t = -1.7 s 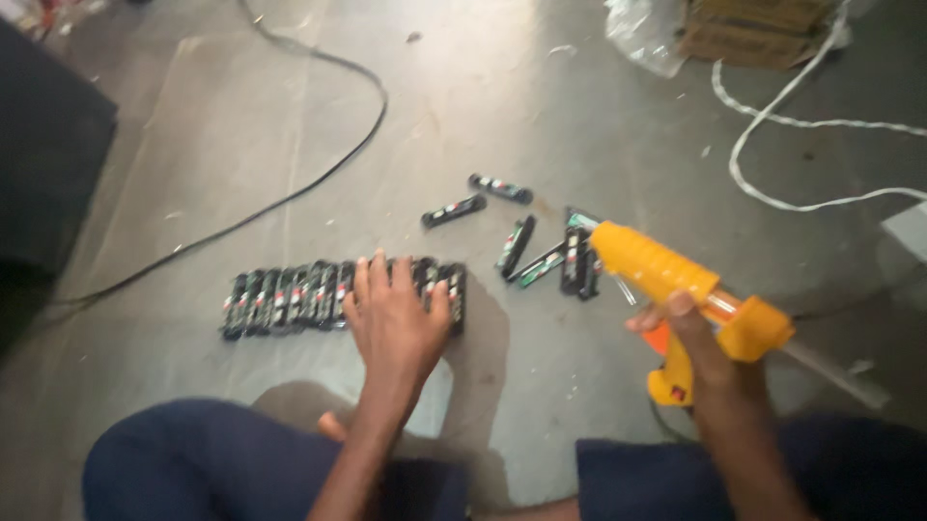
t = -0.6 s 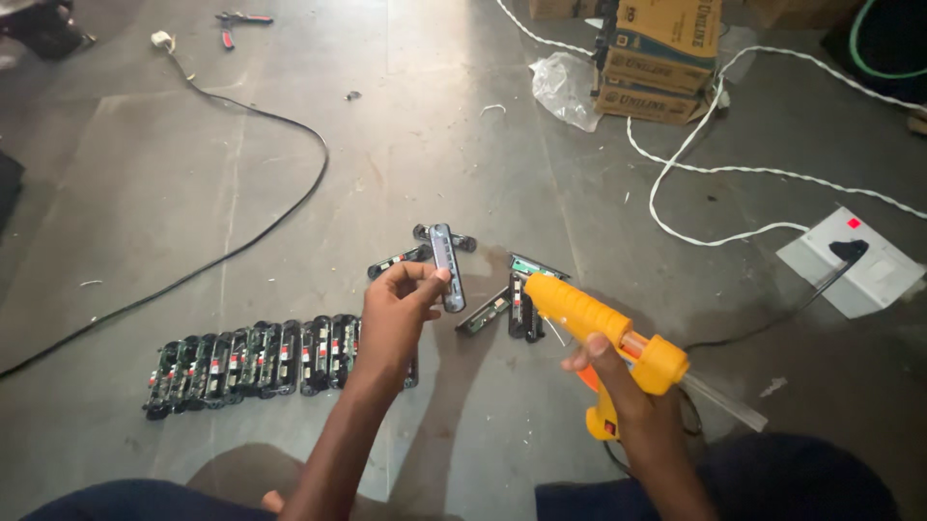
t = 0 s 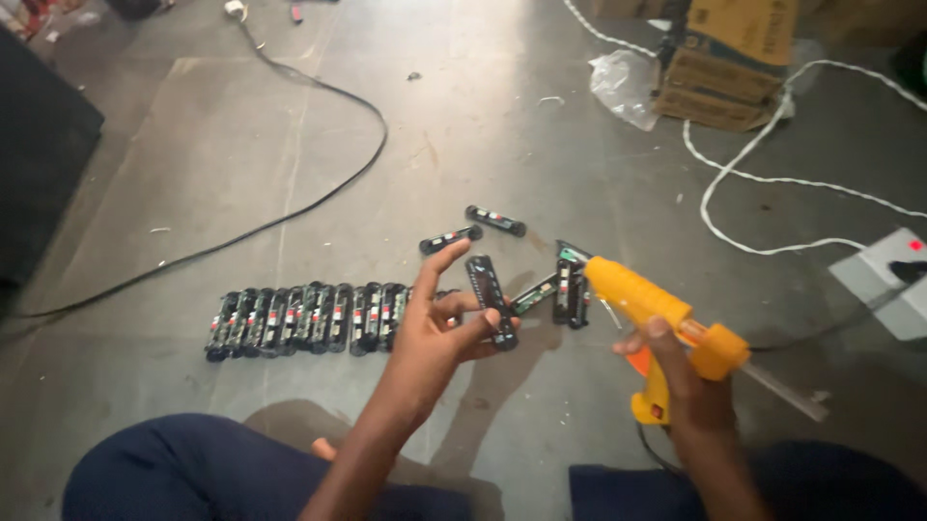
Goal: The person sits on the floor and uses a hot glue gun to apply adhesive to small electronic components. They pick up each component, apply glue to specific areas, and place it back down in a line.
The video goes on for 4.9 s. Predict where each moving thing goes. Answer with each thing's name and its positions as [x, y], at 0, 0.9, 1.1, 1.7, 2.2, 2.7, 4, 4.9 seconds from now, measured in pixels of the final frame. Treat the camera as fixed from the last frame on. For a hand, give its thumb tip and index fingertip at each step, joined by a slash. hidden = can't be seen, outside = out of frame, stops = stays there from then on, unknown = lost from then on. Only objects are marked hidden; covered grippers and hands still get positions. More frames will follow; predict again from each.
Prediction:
yellow hot glue gun: [662, 321] [637, 351] [627, 354] [624, 353] [615, 357] [620, 358] stops
black module with green circuit board: [491, 301] [520, 309] [526, 312] [539, 321] [535, 318] [535, 320] [530, 309] [527, 301]
left hand: [494, 314]/[470, 250] [516, 322]/[505, 257] [524, 327]/[515, 259] [540, 336]/[533, 270] [538, 336]/[530, 271] [537, 330]/[533, 272] [525, 316]/[523, 270] [508, 302]/[508, 263]
right hand: [655, 321]/[639, 334] [633, 362]/[619, 370] [621, 364]/[610, 368] [618, 366]/[615, 356] [600, 377]/[606, 371] [605, 375]/[610, 368] [601, 380]/[610, 370] [597, 396]/[597, 379]

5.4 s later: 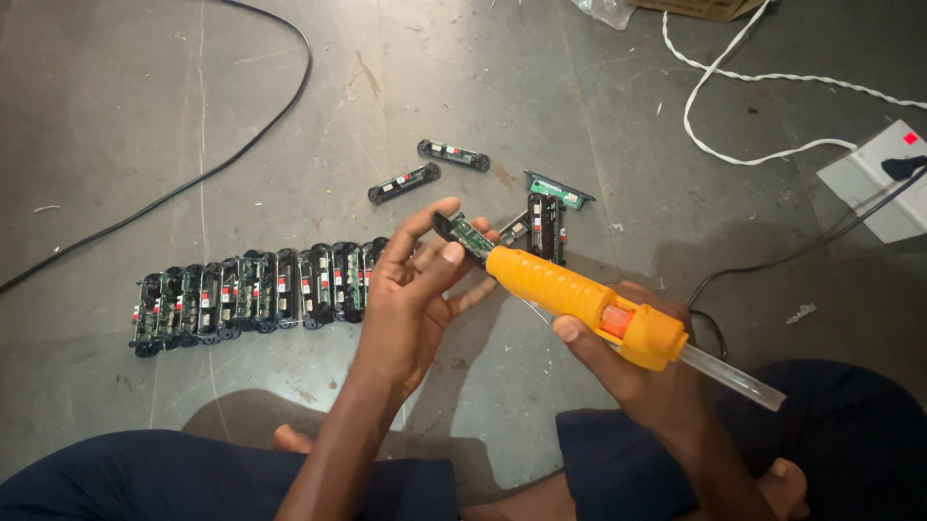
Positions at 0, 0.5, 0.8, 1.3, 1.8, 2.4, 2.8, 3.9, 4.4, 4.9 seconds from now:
yellow hot glue gun: [584, 304] [586, 301] [587, 303] [583, 303] [581, 304] [577, 308] [609, 292] [592, 302] stops
black module with green circuit board: [474, 245] [482, 254] [486, 259] [480, 251] [477, 247] [468, 243] [426, 227] [491, 268] stops
left hand: [454, 248]/[454, 201] [471, 259]/[469, 210] [476, 265]/[477, 216] [468, 258]/[467, 207] [457, 252]/[456, 205] [449, 250]/[447, 205] [402, 233]/[391, 191] [477, 261]/[475, 226] [484, 267]/[482, 227] [486, 267]/[482, 228]
right hand: [559, 327]/[584, 326] [564, 325]/[580, 317] [563, 325]/[582, 317] [561, 325]/[582, 320] [555, 327]/[578, 321] [547, 333]/[573, 324] [598, 310]/[589, 303] [573, 327]/[595, 319] stops

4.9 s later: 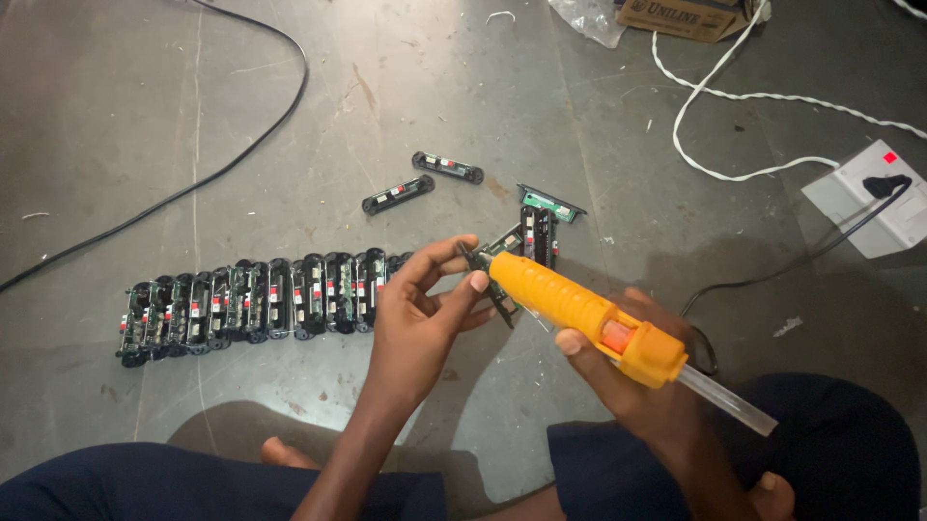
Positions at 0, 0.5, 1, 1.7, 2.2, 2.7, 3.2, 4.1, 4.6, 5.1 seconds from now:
yellow hot glue gun: [584, 316] [590, 310] [695, 265] [579, 318] stops
black module with green circuit board: [490, 282] [487, 282] [462, 258] [443, 249] [449, 253] [451, 253] [452, 253] [443, 254] [435, 253] [445, 255]
left hand: [479, 278]/[475, 239] [478, 278]/[474, 237] [444, 260]/[440, 222] [422, 249]/[415, 220] [433, 253]/[425, 216] [438, 256]/[427, 216] [439, 255]/[430, 216] [428, 252]/[420, 213] [415, 247]/[408, 210] [428, 252]/[422, 213]
right hand: [559, 338]/[581, 329] [564, 332]/[588, 323] [683, 265]/[653, 279] [560, 342]/[574, 329] [545, 344]/[564, 335] [549, 342]/[566, 329] [542, 350]/[567, 344] [552, 339]/[570, 318] [551, 346]/[567, 330] [549, 343]/[569, 332]

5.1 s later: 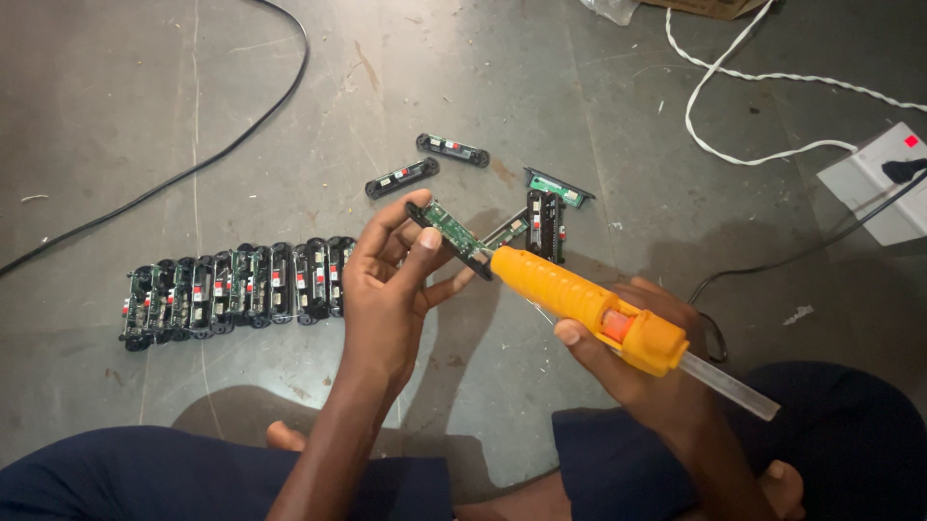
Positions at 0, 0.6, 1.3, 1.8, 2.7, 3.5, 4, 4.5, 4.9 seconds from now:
yellow hot glue gun: [585, 307] [583, 310] [591, 307] [579, 308] [601, 262] [623, 259] [608, 284] [707, 229] [599, 292]
black module with green circuit board: [450, 237] [440, 233] [440, 233] [433, 231] [458, 265] [508, 279] [522, 357] [505, 295] [475, 255]
left hand: [433, 234]/[427, 194] [417, 228]/[411, 193] [417, 228]/[414, 195] [407, 227]/[405, 189] [387, 237]/[439, 227] [428, 254]/[482, 258] [510, 345]/[528, 342] [496, 295]/[496, 233] [475, 266]/[447, 199]
right hand: [556, 328]/[577, 317] [554, 334]/[579, 325] [562, 330]/[577, 314] [556, 333]/[576, 318] [559, 296]/[562, 275] [572, 295]/[584, 300] [565, 313]/[569, 304] [691, 242]/[665, 253] [577, 322]/[594, 313]

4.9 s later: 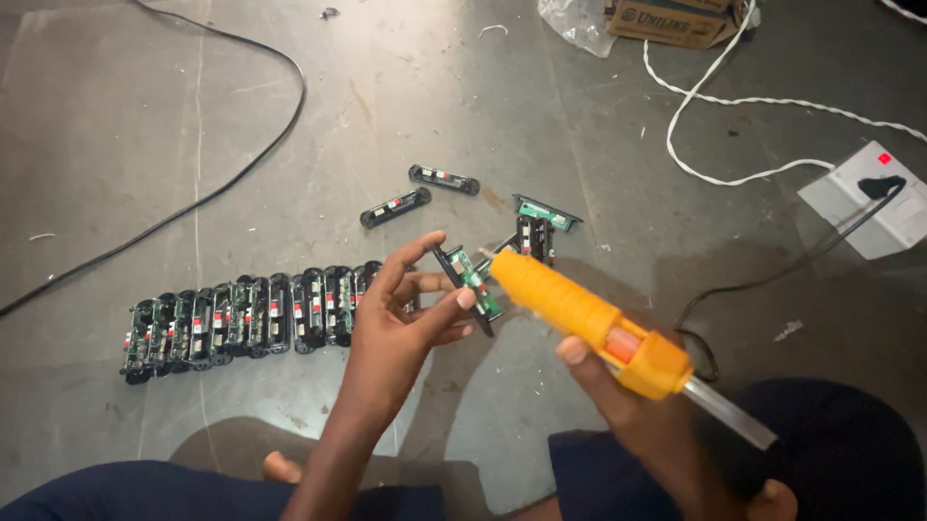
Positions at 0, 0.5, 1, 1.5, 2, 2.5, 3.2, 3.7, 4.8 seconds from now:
yellow hot glue gun: [587, 320] [562, 333] [563, 336] [563, 335] [568, 332] [572, 329] [569, 335] [576, 331] [643, 279]
black module with green circuit board: [466, 287] [471, 291] [478, 296] [478, 297] [480, 298] [480, 300] [482, 302] [481, 302] [466, 287]
left hand: [467, 298]/[439, 234] [476, 302]/[446, 240] [483, 312]/[454, 245] [483, 313]/[454, 247] [486, 314]/[454, 247] [485, 310]/[453, 246] [488, 312]/[460, 248] [486, 310]/[459, 248] [460, 291]/[445, 243]
right hand: [567, 350]/[583, 340] [542, 359]/[550, 340] [536, 362]/[551, 345] [538, 362]/[553, 342] [541, 359]/[557, 337] [546, 350]/[562, 334] [540, 360]/[560, 343] [547, 356]/[563, 334] [608, 299]/[635, 310]

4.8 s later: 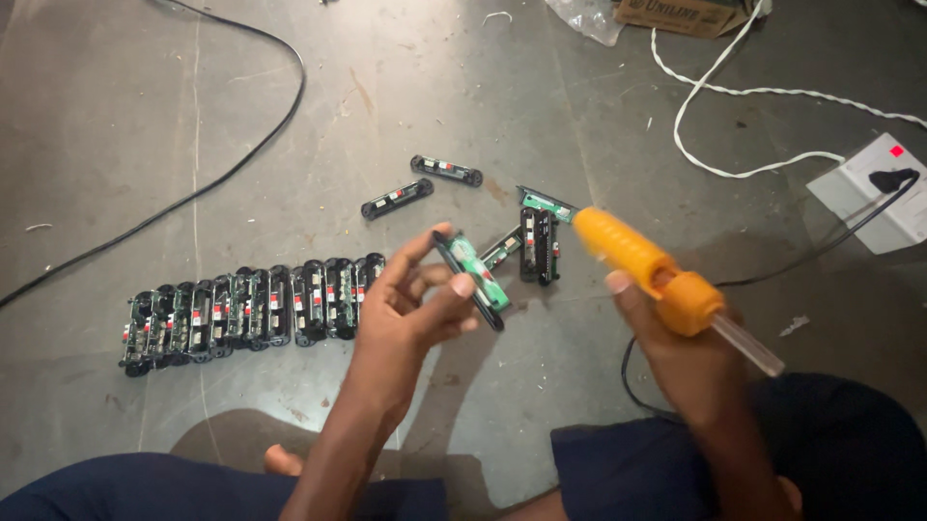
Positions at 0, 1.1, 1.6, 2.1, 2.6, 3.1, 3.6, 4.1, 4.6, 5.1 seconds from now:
yellow hot glue gun: [649, 271] [561, 331] [561, 330] [568, 327] [574, 324] [564, 331] [574, 322] [699, 266] [661, 275] [583, 320]
black module with green circuit board: [469, 278] [436, 255] [438, 256] [438, 257] [437, 257] [435, 256] [434, 254] [427, 252] [441, 263] [464, 277]
left hand: [464, 282]/[447, 234] [440, 270]/[417, 237] [444, 270]/[420, 236] [442, 269]/[421, 234] [444, 268]/[422, 234] [444, 268]/[422, 235] [439, 269]/[415, 235] [431, 263]/[383, 203] [438, 268]/[406, 204] [464, 283]/[434, 215]
right hand: [613, 290]/[640, 302] [538, 358]/[561, 346] [535, 353]/[560, 344] [542, 350]/[559, 334] [545, 346]/[560, 325] [537, 357]/[559, 343] [545, 345]/[563, 324] [656, 288]/[664, 289] [643, 306]/[636, 287] [565, 342]/[574, 331]

